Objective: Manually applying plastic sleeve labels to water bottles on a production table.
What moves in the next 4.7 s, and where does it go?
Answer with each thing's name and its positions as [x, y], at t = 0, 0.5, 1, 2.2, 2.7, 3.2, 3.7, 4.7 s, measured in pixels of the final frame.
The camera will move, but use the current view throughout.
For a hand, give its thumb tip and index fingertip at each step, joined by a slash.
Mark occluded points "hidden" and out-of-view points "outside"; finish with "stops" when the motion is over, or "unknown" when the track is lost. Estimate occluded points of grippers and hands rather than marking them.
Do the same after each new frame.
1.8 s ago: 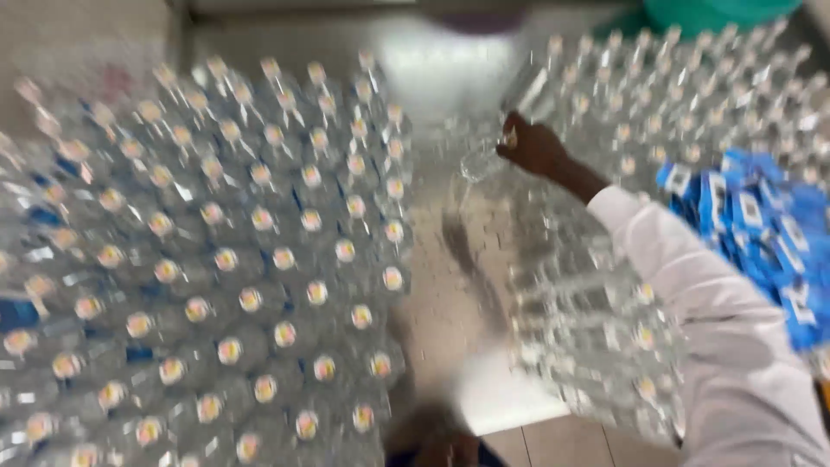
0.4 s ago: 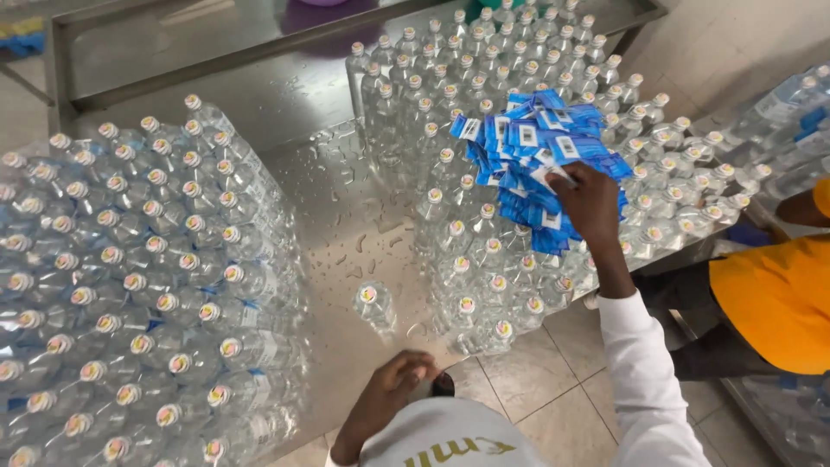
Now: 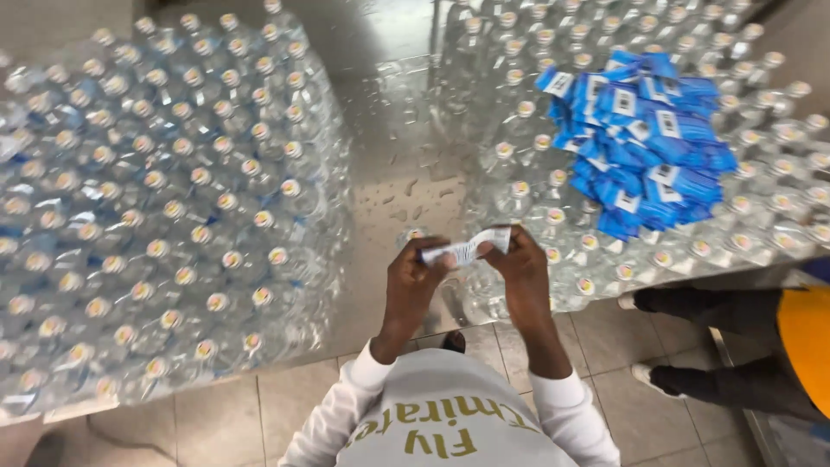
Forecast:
blue and white sleeve label: [467, 248] [400, 309] [401, 314] [406, 277] [426, 288] [439, 299] [427, 230] [422, 244]
left hand: [450, 260]/[445, 243] [393, 277]/[402, 277] [371, 268]/[392, 270] [405, 264]/[400, 265] [413, 264]/[422, 262] [404, 268]/[406, 297] [408, 229]/[410, 224] [398, 240]/[404, 217]
right hand: [484, 240]/[491, 229] [368, 311]/[386, 304] [377, 309]/[394, 313] [409, 266]/[410, 249] [429, 267]/[435, 269] [447, 272]/[456, 282] [420, 256]/[427, 253] [434, 237]/[430, 223]

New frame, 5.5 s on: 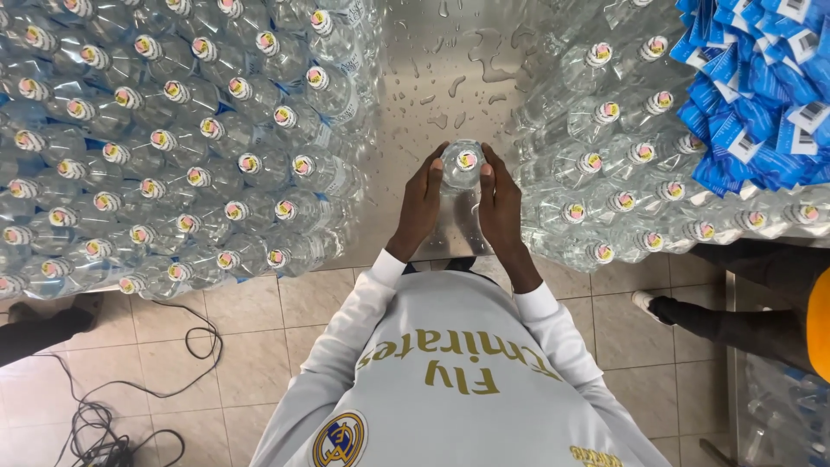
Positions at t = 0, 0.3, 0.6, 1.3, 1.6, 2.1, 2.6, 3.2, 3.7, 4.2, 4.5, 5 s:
clear capped water bottle: [463, 167] [462, 166] [462, 167] [459, 167] [439, 164] [348, 143] stops
blue and white sleeve label: [462, 179] [460, 179] [459, 181] [456, 181] [437, 177] [355, 153] stops
clear capped water bottle: hidden hidden hidden hidden hidden hidden [570, 63] [459, 194] [470, 202] stops
blue and white sleeve label: hidden hidden hidden hidden hidden hidden hidden hidden hidden [736, 141] [554, 235] [467, 285]
left hand: [436, 162]/[446, 143] [436, 161]/[445, 142] [432, 164]/[440, 142] [433, 178]/[431, 174] [406, 181]/[403, 173] [410, 230]/[411, 219] [411, 255]/[420, 252] [422, 261]/[428, 252] [479, 275]/[482, 260] [538, 277]/[553, 270] [554, 253]/[538, 226] [480, 274]/[463, 242]
right hand: [487, 167]/[484, 145] [489, 167]/[483, 146] [493, 170]/[481, 154] [448, 201]/[474, 161] [423, 191]/[450, 153] [407, 152]/[414, 119] [555, 52]/[585, 45] [461, 198]/[468, 177] [753, 95]/[758, 73] [746, 155]/[779, 129] [587, 234]/[597, 221] [468, 242]/[486, 255]

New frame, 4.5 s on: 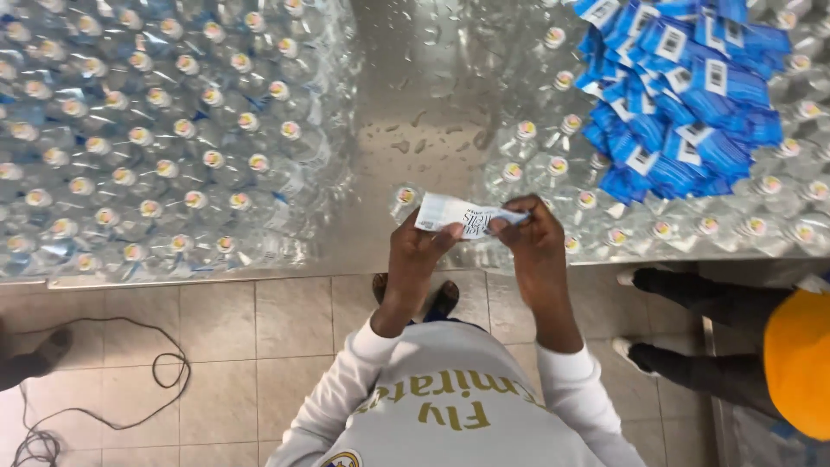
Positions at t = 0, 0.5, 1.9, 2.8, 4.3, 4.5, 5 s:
blue and white sleeve label: [464, 217] [388, 261] [389, 228] [410, 232] [408, 185] [409, 191] [407, 198]
left hand: [459, 228]/[450, 208] [399, 251]/[389, 224] [398, 226]/[390, 219] [374, 200]/[377, 209] [387, 194]/[402, 161] [386, 202]/[396, 168] [390, 199]/[397, 172]
right hand: [495, 218]/[505, 208] [387, 220]/[408, 235] [412, 201]/[417, 209] [439, 207]/[441, 210] [415, 198]/[427, 202] [407, 205]/[421, 208] [410, 206]/[429, 197]

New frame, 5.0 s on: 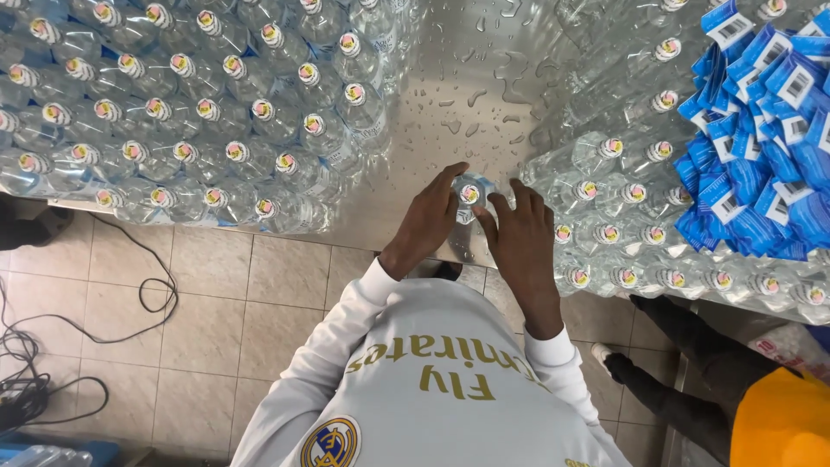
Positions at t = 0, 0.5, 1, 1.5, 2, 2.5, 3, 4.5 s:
clear capped water bottle: [468, 200] [468, 200] [469, 199] [467, 198] [467, 197] [464, 197] [463, 199] [349, 177]
blue and white sleeve label: [471, 197] [470, 197] [466, 207] [464, 209] [464, 209] [459, 210] [457, 211] [357, 186]
left hand: [450, 194]/[465, 166] [448, 188]/[460, 164] [442, 193]/[449, 174] [444, 197]/[451, 172] [445, 199]/[448, 173] [428, 209]/[435, 187] [436, 207]/[438, 206] [377, 227]/[385, 217]
right hand: [475, 209]/[493, 201] [488, 189]/[492, 167] [500, 189]/[488, 173] [495, 184]/[478, 173] [498, 184]/[474, 173] [499, 192]/[478, 173] [459, 223]/[485, 182] [527, 224]/[553, 220]

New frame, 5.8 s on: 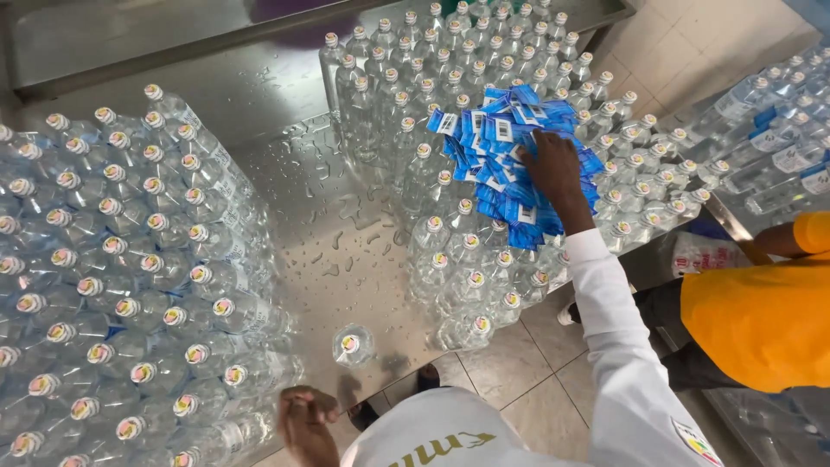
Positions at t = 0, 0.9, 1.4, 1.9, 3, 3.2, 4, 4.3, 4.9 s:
blue and white sleeve label: hidden [493, 205] [400, 331] hidden [365, 350] [374, 338] [372, 363] [378, 355] [382, 363]
left hand: [303, 403]/[316, 401] [389, 344]/[387, 317] [382, 338]/[378, 330] [363, 357]/[382, 336] [359, 356]/[347, 343] [366, 344]/[358, 339] [334, 350]/[349, 331] [375, 369]/[358, 326] [353, 364]/[354, 324]
right hand: [519, 149]/[534, 129] [520, 214]/[526, 202] [411, 306]/[405, 314] [369, 353]/[397, 357] [380, 341]/[380, 317] [385, 345]/[378, 315] [380, 347]/[388, 348] [387, 341]/[392, 345] [403, 336]/[404, 333]

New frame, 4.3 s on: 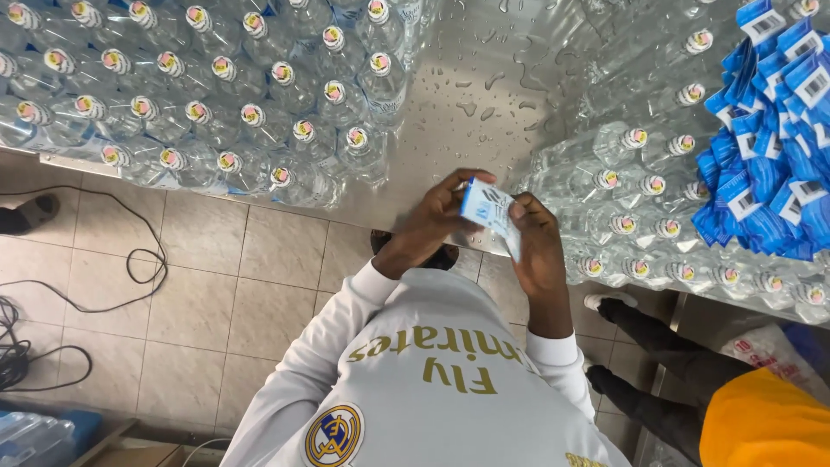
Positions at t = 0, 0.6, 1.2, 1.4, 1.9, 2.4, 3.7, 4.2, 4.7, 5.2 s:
blue and white sleeve label: [492, 214] [490, 224] [477, 210] [494, 216] [471, 177] [467, 190] [463, 200] [461, 206] stops
left hand: [482, 224]/[491, 175] [473, 206]/[497, 170] [459, 173]/[474, 144] [455, 163]/[490, 160] [482, 181]/[465, 182] [459, 186]/[463, 184] [443, 182]/[445, 159] [436, 183]/[443, 156] [434, 180]/[449, 159] [430, 185]/[446, 165]
right hand: [510, 209]/[512, 216] [523, 216]/[525, 214] [502, 202]/[483, 203] [539, 202]/[523, 197] [474, 211]/[478, 206] [466, 219]/[479, 206] [487, 196]/[485, 173] [489, 197]/[484, 174] [487, 197]/[483, 175] [479, 211]/[486, 183]

